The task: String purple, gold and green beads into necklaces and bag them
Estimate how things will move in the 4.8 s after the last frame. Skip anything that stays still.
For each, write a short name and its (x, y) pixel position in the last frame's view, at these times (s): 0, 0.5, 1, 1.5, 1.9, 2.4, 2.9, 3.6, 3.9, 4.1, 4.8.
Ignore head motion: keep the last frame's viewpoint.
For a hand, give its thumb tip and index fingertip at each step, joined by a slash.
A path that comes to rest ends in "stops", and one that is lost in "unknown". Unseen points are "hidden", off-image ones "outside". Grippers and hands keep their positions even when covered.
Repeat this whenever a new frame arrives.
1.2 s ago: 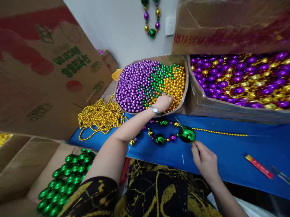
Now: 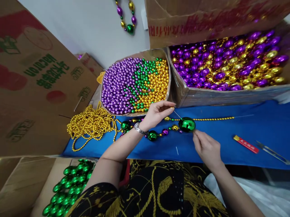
purple, gold and green bead necklace: (159, 131) (159, 131) (151, 129) (149, 131) (148, 129) (156, 128) stops
long beading needle: (180, 118) (194, 125) (205, 127) (235, 111) (239, 112) (225, 110) (199, 116) (190, 121) (189, 122) (188, 114) (188, 114)
large green oval bead: (187, 125) (191, 128) (196, 132) (190, 131) (186, 131) (182, 130) stops
small gold bead: (180, 115) (192, 124) (193, 127) (193, 130) (193, 132) (191, 135) stops
large purple oval bead: hidden hidden hidden hidden hidden hidden (195, 94) (182, 108) (183, 113) (194, 123) (194, 122)
left hand: (176, 110)/(176, 104) (194, 123)/(193, 123) (201, 137)/(208, 124) (190, 134)/(192, 130) (183, 132)/(186, 127) (200, 80)/(202, 77) (194, 88)/(201, 87) (186, 111)/(182, 98) (189, 120)/(183, 104) (170, 102)/(169, 92) (146, 86)/(147, 86)
right hand: (194, 134)/(192, 131) (204, 134)/(201, 128) (206, 129)/(201, 128) (224, 124)/(219, 126) (225, 119)/(220, 121) (216, 124)/(210, 122) (204, 131)/(198, 127) (198, 132)/(194, 127) (195, 131)/(192, 128) (198, 131)/(196, 128) (198, 131)/(196, 128)

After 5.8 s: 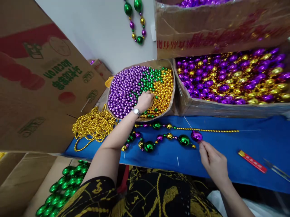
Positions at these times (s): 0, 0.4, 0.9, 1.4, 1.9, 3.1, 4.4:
purple, gold and green bead necklace: (158, 136) (158, 136) (158, 136) (158, 136) (158, 136) (156, 135) (147, 143)
long beading needle: (190, 127) (187, 126) (187, 130) (189, 132) (204, 141) (275, 148) outside
large purple oval bead: (197, 136) (194, 136) (194, 139) (196, 141) (204, 142) hidden hidden
small green bead: hidden hidden (176, 115) (178, 120) (201, 137) hidden hidden
left hand: (153, 98)/(153, 99) (159, 99)/(159, 98) (175, 114)/(178, 112) (178, 117)/(182, 117) (203, 135)/(202, 133) (208, 143)/(206, 146) (208, 142)/(200, 144)
right hand: (201, 147)/(198, 142) (198, 147)/(195, 142) (199, 150)/(194, 145) (201, 152)/(198, 147) (204, 148)/(202, 146) outside (205, 138)/(196, 131)

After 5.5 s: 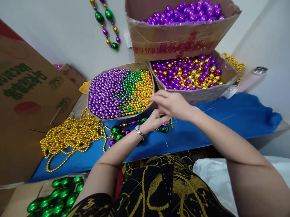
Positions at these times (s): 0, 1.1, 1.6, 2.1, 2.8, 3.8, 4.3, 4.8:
purple, gold and green bead necklace: (134, 128) (133, 130) (136, 130) (137, 130) (136, 132) hidden hidden (150, 123)
large green oval bead: (164, 128) hidden (159, 125) (160, 125) (163, 126) hidden hidden (138, 96)
large purple oval bead: hidden hidden hidden hidden (164, 120) hidden hidden (138, 78)
left hand: (172, 115)/(170, 118) (167, 117)/(170, 117) (168, 117)/(169, 116) (165, 115)/(167, 116) (155, 112)/(153, 117) unknown
right hand: (154, 109)/(150, 106) (167, 119)/(164, 123) (175, 119)/(172, 116) (168, 118)/(168, 122) (182, 113)/(179, 119) unknown

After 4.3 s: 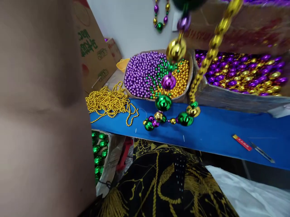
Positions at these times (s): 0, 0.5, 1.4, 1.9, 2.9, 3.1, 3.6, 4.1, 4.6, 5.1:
purple, gold and green bead necklace: hidden (196, 109) (195, 123) (193, 122) (188, 122) (183, 124) (180, 125) (182, 124) stops
large green oval bead: hidden (202, 77) (210, 94) (213, 101) (211, 113) (211, 116) (202, 110) (204, 118) (205, 113) (202, 113)
large purple oval bead: hidden (206, 59) hidden hidden (203, 114) (201, 118) (193, 114) (194, 121) stops

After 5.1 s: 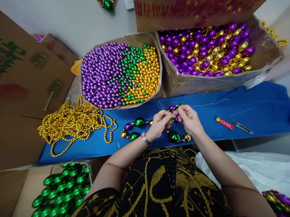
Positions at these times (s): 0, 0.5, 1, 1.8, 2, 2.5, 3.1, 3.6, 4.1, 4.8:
left hand: (173, 114)/(170, 118) (172, 113)/(170, 113) (173, 115)/(174, 114) (171, 115)/(173, 117) (161, 113)/(159, 118) (158, 108)/(155, 113) (178, 114)/(179, 115) (170, 109)/(172, 112) (172, 112)/(173, 115) (161, 110)/(157, 114)
right hand: (178, 108)/(178, 111) (187, 109)/(187, 112) (176, 111)/(177, 113) (177, 117)/(177, 119) (188, 112)/(188, 116) (191, 112)/(194, 117) (178, 106)/(175, 107) (174, 115)/(172, 116) (170, 115)/(168, 117) (193, 111)/(193, 118)

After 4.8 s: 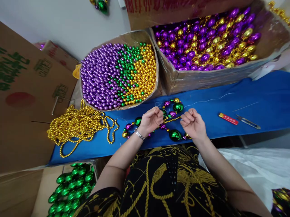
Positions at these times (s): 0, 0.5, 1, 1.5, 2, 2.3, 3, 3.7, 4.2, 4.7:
large green oval bead: (178, 107) (180, 108) (184, 107) (188, 106) (184, 103) (186, 106) (184, 105) (190, 118) (188, 115) (186, 114)
large purple oval bead: (173, 114) (176, 118) (183, 117) (189, 115) (184, 111) (184, 112) (182, 112) (183, 118) (185, 117) (183, 114)
metal thread snips: (248, 122) (248, 122) (248, 122) (248, 122) (243, 118) (221, 111) (184, 116) (213, 121) stops
red lighter: (228, 119) (228, 119) (228, 119) (228, 119) (228, 119) (228, 119) (228, 119) (226, 117) (198, 108) (186, 102)
left hand: (158, 109)/(155, 113) (172, 117)/(170, 119) (176, 110)/(179, 112) (184, 119)/(192, 117) (182, 114)/(182, 110) (182, 115)/(182, 105) (181, 117)/(186, 107) (178, 116)/(179, 101) (181, 115)/(183, 101) (180, 112)/(181, 96)
right hand: (192, 108)/(192, 115) (175, 122)/(176, 118) (179, 112)/(180, 115) (208, 88)/(205, 93) (247, 120)/(243, 116) (225, 110)/(219, 108) (184, 116)/(181, 116) (228, 119)/(228, 113) (195, 114)/(193, 108) (180, 104)/(183, 108)

